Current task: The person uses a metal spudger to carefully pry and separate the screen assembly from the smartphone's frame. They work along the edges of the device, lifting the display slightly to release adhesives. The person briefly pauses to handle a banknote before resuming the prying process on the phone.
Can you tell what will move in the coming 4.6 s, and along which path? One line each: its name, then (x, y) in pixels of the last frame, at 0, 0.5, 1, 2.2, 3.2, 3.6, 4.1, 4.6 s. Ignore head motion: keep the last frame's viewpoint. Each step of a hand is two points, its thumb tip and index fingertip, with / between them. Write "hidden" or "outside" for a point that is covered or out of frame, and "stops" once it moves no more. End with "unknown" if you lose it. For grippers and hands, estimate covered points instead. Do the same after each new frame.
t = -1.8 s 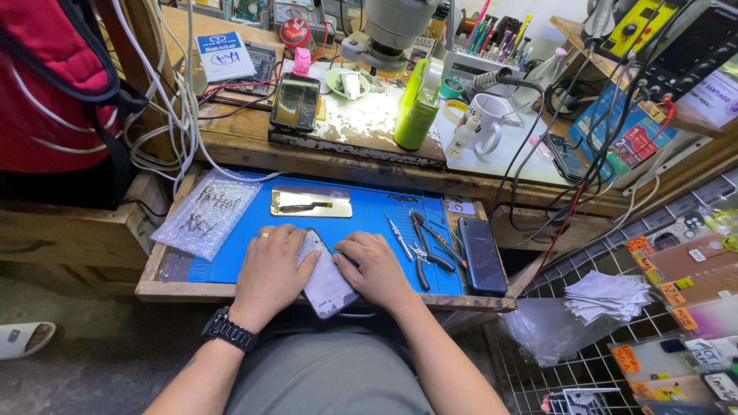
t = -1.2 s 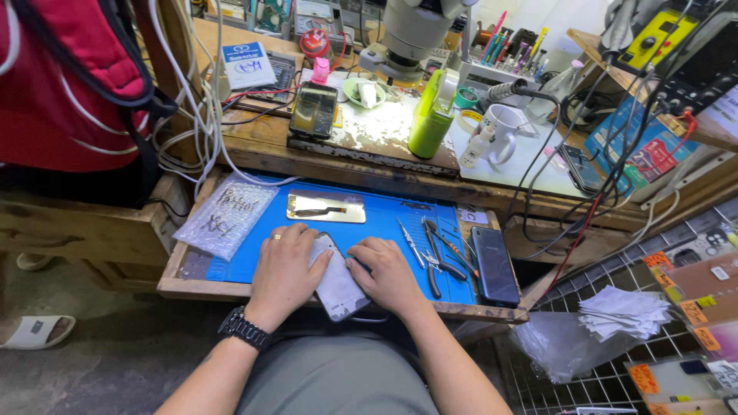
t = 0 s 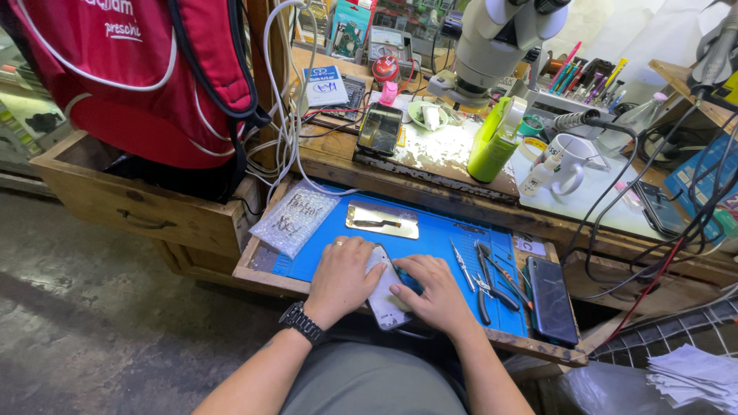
right hand: (393, 289)/(398, 263) (384, 324)/(386, 266) (386, 315)/(388, 268) (381, 337)/(390, 277) stops

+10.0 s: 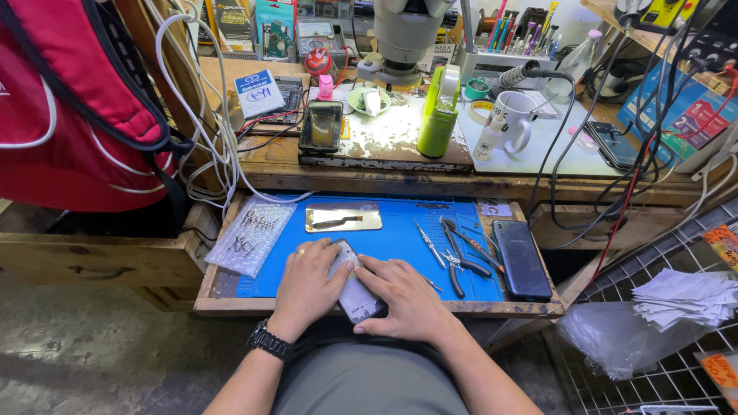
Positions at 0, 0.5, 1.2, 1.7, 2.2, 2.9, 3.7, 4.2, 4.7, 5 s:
smartphone frame with grey inner plate: (353, 286) (352, 286) (354, 287) (355, 286) (355, 292) (352, 286) (347, 268) (343, 282) (353, 295) (354, 304)
left hand: (348, 266)/(341, 247) (348, 264)/(341, 246) (348, 264)/(342, 248) (347, 263)/(341, 247) (347, 262)/(337, 250) (336, 256)/(331, 241) (319, 250)/(315, 229) (322, 252)/(322, 234) (336, 260)/(335, 248) (343, 261)/(336, 260)
right hand: (357, 333)/(357, 266) (357, 334)/(356, 266) (357, 333)/(356, 264) (357, 334)/(356, 263) (360, 340)/(357, 263) (362, 340)/(359, 261) (379, 296)/(384, 251) (440, 257)/(440, 244) (376, 269)/(375, 246) (380, 274)/(373, 257)

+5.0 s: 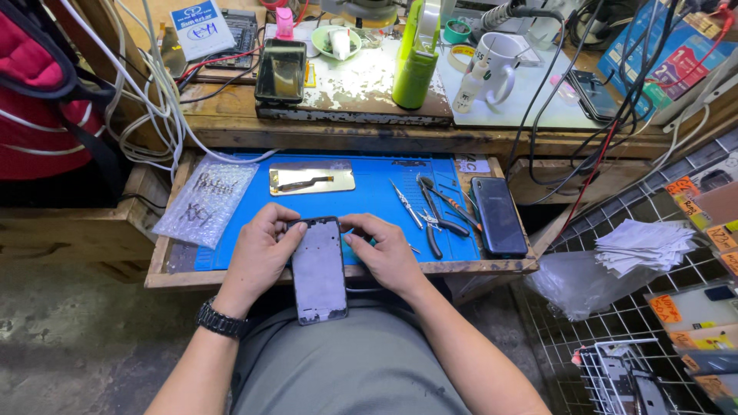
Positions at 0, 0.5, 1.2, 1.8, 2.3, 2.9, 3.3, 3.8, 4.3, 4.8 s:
brown-handled metal spudger: (412, 248) (412, 248) (412, 248) (412, 248) (380, 224) (383, 222) (390, 244) (391, 261) (389, 278) (386, 283)
right hand: (347, 238)/(338, 220) (344, 244)/(338, 228) (343, 250)/(335, 242) (345, 250)/(337, 241) (387, 242)/(386, 221) (394, 230)/(396, 221) (398, 246)/(405, 222) (394, 267)/(401, 255) (387, 283)/(394, 270) (386, 288)/(395, 275)

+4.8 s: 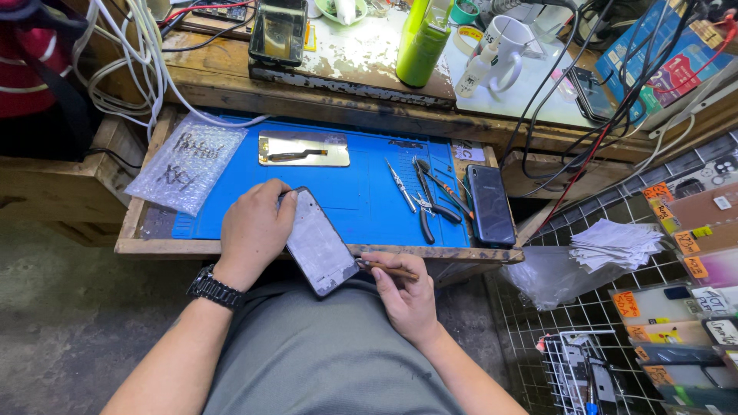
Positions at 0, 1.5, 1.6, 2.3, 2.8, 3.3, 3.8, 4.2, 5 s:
brown-handled metal spudger: (389, 269) (383, 267) (384, 268) (382, 264) (380, 265) (377, 264) (375, 263) (372, 263) (374, 244)
right hand: (376, 272)/(387, 260) (369, 267)/(380, 256) (369, 269)/(381, 259) (368, 264)/(377, 254) (364, 264)/(373, 255) (363, 263)/(372, 254) (360, 262)/(368, 255) (357, 260)/(364, 254) (362, 245)/(367, 236)

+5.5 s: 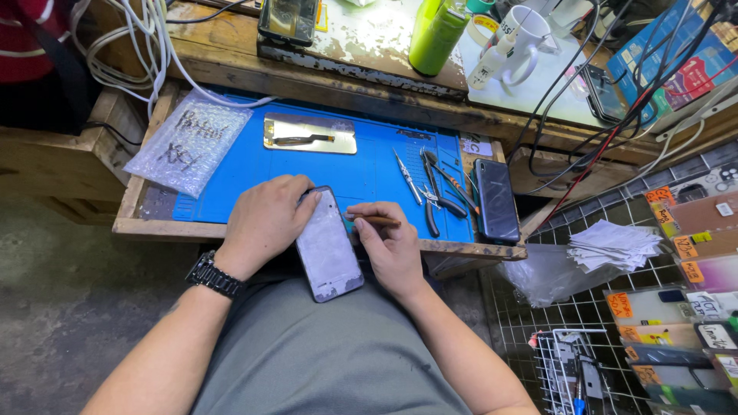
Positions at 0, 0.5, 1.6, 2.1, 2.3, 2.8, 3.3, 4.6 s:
brown-handled metal spudger: (374, 219) (365, 207) (358, 194) (357, 196) (359, 200) (365, 212) (369, 227) (370, 227)
right hand: (359, 222)/(359, 211) (350, 210)/(352, 197) (345, 196)/(348, 188) (345, 198)/(349, 191) (346, 202)/(350, 195) (351, 214)/(356, 208) (354, 229)/(358, 222) (356, 227)/(360, 219)

